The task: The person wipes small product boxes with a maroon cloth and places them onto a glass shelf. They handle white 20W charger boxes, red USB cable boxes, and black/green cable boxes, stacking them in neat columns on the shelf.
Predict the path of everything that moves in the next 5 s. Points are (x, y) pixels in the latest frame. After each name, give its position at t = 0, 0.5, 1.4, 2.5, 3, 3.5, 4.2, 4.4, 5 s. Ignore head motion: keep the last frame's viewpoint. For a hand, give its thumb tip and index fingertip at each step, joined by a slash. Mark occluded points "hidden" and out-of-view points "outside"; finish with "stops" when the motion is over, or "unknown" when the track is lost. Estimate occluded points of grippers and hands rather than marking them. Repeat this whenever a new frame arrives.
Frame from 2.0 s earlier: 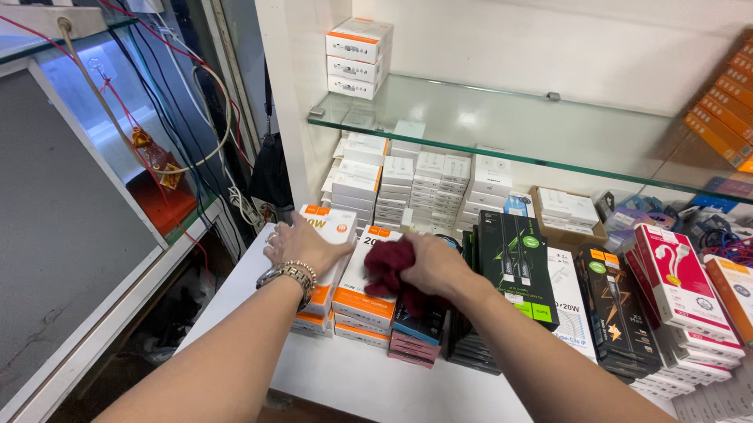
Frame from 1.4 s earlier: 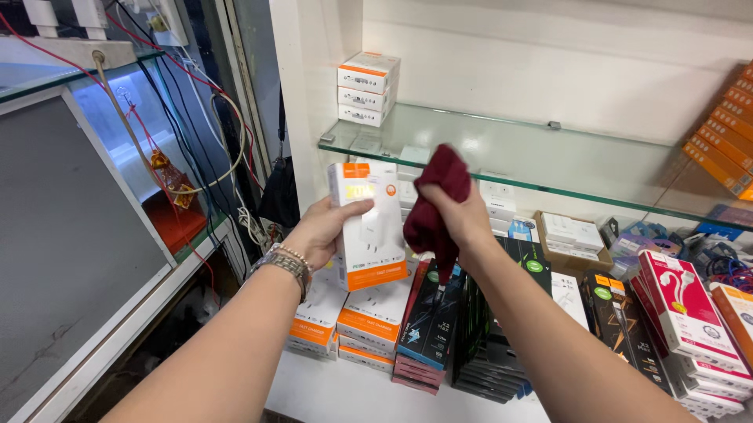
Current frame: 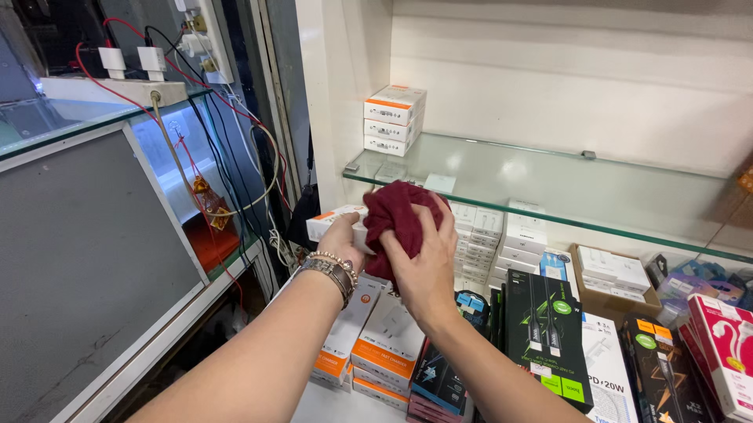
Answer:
maroon cloth: (398, 221) (426, 275) (453, 322) (453, 322) (453, 322) (453, 322) (453, 322) (446, 332) (413, 283)
white and orange 20W charger box: (341, 226) (361, 234) (401, 185) (393, 67) (390, 77) (380, 69) (387, 88) stops
white and orange 20W charger box: (346, 329) (346, 329) (346, 329) (346, 329) (346, 329) (346, 329) (346, 329) (362, 326) (357, 308)
left hand: (358, 209)/(366, 213) (340, 213)/(349, 219) (394, 173)/(397, 182) (398, 104)/(378, 77) (397, 122)/(388, 79) (393, 120)/(385, 82) (379, 224)/(371, 212) (386, 276)/(360, 249) (369, 278)/(345, 271)
right hand: (397, 230)/(422, 205) (413, 282)/(434, 258) (423, 192)/(421, 200) (418, 77)/(418, 87) (415, 88)/(416, 99) (431, 84)/(435, 98) (400, 208)/(417, 208) (394, 308)/(433, 260) (393, 271)/(405, 251)

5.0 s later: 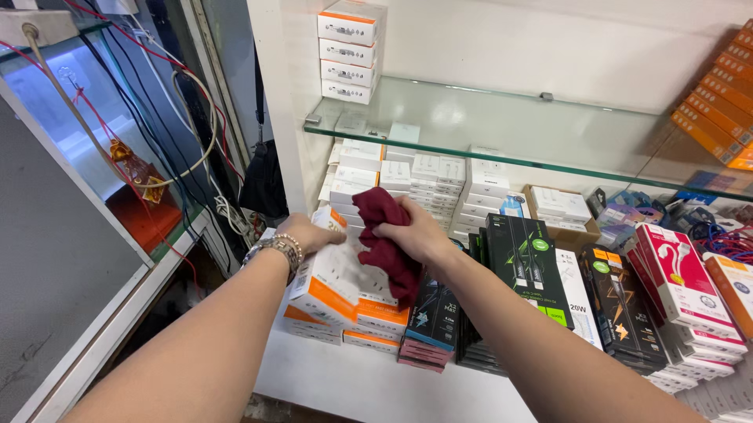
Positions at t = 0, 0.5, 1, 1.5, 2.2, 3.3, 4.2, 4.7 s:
maroon cloth: (386, 239) (425, 202) (425, 191) (414, 270) (439, 270) stops
white and orange 20W charger box: (329, 270) (375, 242) (387, 225) (358, 180) (375, 88) (357, 1) outside outside
left hand: (346, 241)/(316, 235) (377, 197)/(380, 199) (405, 176)/(402, 171) (334, 127)/(328, 140) (346, 84)/(349, 90) (364, 38)/outside stops
right hand: (376, 232)/(383, 209) (409, 189)/(424, 171) (439, 157)/(433, 155) (414, 301)/(429, 267) (390, 118)/(392, 105) (377, 3)/(376, 22) (383, 7)/(381, 9) (374, 0)/(390, 2)

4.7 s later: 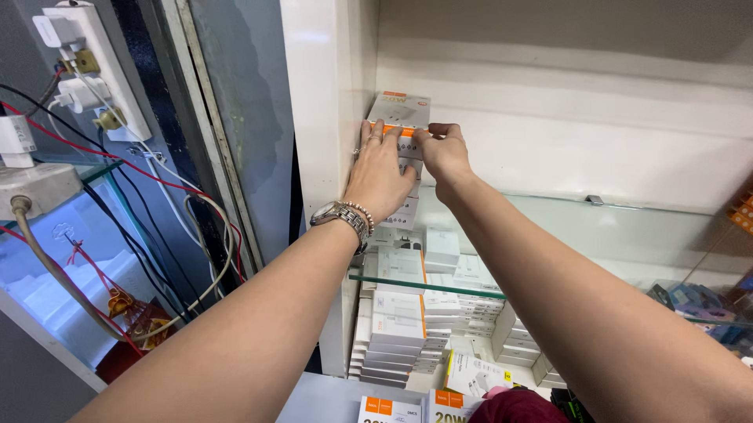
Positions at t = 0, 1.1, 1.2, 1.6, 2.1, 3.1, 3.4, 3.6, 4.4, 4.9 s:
maroon cloth: (518, 409) (518, 409) (518, 409) (518, 409) (484, 418) (500, 309) (489, 341) (466, 316) (453, 388) outside
white and orange 20W charger box: (398, 120) (412, 145) stops
white and orange 20W charger box: (449, 407) (449, 407) (449, 407) (449, 407) outside outside outside (470, 393) (394, 341) (432, 332)
left hand: (409, 169)/(395, 127) (428, 216)/(429, 197) (442, 237)/(444, 220) (447, 329)/(446, 316) (437, 411)/(430, 417) (488, 415)/(463, 368) outside/(460, 376) (491, 388)/(476, 345) (339, 336)/(356, 327) (400, 273)/(399, 276)
right hand: (417, 127)/(430, 124) (471, 171)/(463, 161) (479, 192)/(469, 184) (476, 376)/(487, 327) outside/(489, 420) (526, 324)/(509, 319) (522, 335)/(505, 333) (534, 317)/(513, 310) outside/(489, 422) (492, 346)/(461, 342)

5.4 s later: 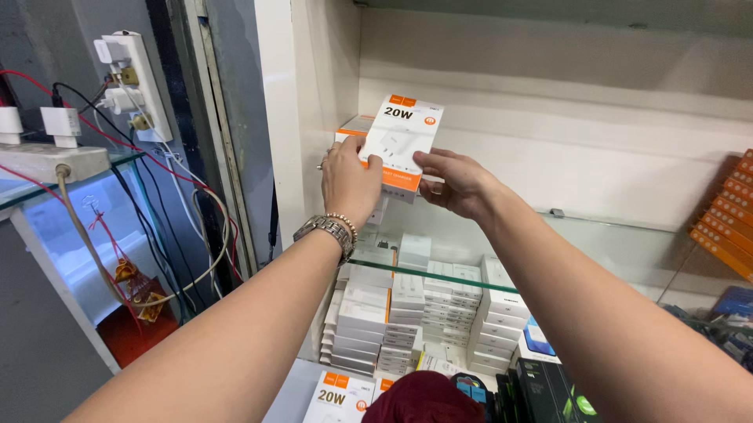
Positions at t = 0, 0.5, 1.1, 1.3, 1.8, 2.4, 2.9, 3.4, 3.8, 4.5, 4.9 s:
maroon cloth: (424, 401) (424, 401) (424, 401) (424, 401) (424, 401) outside (416, 408) (357, 367) (445, 315) (378, 319) (399, 365)
white and orange 20W charger box: (398, 143) (376, 109) (370, 116) (370, 114) (368, 127) stops
white and orange 20W charger box: (338, 398) (338, 398) (338, 398) (338, 398) (338, 398) (338, 398) (338, 410) (343, 355) (368, 351) (345, 311) (346, 325)
left hand: (373, 157)/(363, 143) (392, 145)/(373, 116) (386, 148)/(380, 107) (386, 158)/(372, 109) (395, 207)/(390, 176) (339, 335)/(324, 341) (335, 382)/(312, 386) (336, 316)/(362, 330) (380, 341)/(372, 320) (345, 284)/(362, 292) (295, 312)/(325, 311)
right hand: (416, 154)/(410, 154) (394, 116)/(393, 125) (386, 111)/(379, 125) (409, 113)/(410, 135) (435, 152)/(415, 159) outside/(395, 354) outside/(389, 393) (340, 382)/(359, 336) (439, 279)/(433, 277) (372, 328)/(391, 307) (391, 374)/(413, 340)

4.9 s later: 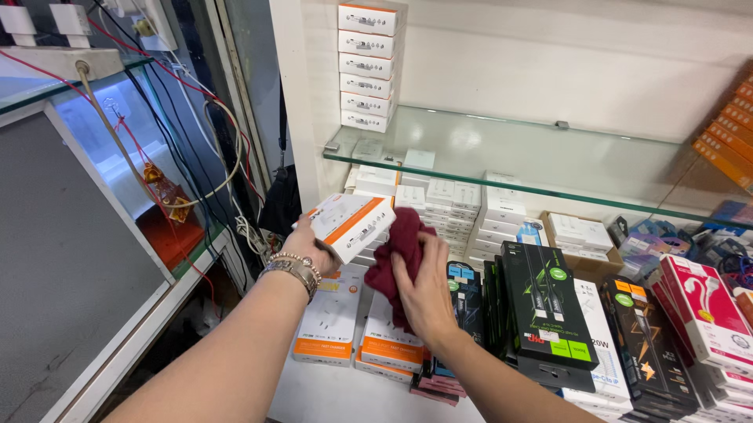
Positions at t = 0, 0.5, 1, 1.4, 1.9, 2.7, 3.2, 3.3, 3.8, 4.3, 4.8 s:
maroon cloth: (398, 258) (403, 296) (403, 296) (403, 296) (403, 296) (403, 296) (403, 296) (403, 296) (400, 300) (407, 287) (403, 265)
white and orange 20W charger box: (349, 223) (371, 213) (402, 46) outside outside outside stops
white and orange 20W charger box: (391, 333) (391, 333) (391, 333) (391, 333) (391, 333) (391, 333) (391, 333) (391, 333) (391, 333) (402, 310) (420, 274)
left hand: (304, 215)/(331, 216) (368, 196)/(348, 186) (368, 91)/(351, 69) (377, 13)/outside (383, 47)/outside (394, 67)/(363, 11) (381, 142)/(388, 144) (373, 161)/(380, 162) (360, 251)/(351, 267) (383, 248)/(392, 260) (378, 240)/(401, 260)
right hand: (389, 258)/(410, 233) (408, 222)/(398, 225) (414, 97)/(415, 88) outside/(403, 7) outside/(402, 3) outside/(429, 18) (421, 110)/(396, 122) (412, 136)/(390, 147) (390, 331)/(403, 271) (402, 302)/(413, 269) (396, 276)/(410, 246)

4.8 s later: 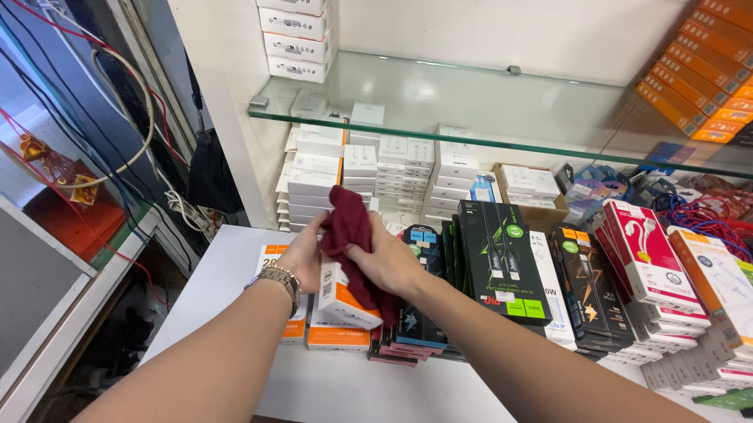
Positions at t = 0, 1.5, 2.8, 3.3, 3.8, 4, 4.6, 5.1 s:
maroon cloth: (353, 241) (332, 186) (371, 262) stops
white and orange 20W charger box: (344, 288) (275, 200) (339, 103) outside outside outside outside hidden
left hand: (326, 213)/(354, 232) (250, 136)/(287, 141) (329, 84)/(312, 77) outside outside outside outside (298, 142)/(300, 138)
right hand: (345, 254)/(360, 219) (333, 187)/(352, 157) (373, 153)/(372, 131) outside outside outside outside (337, 123)/(335, 136)

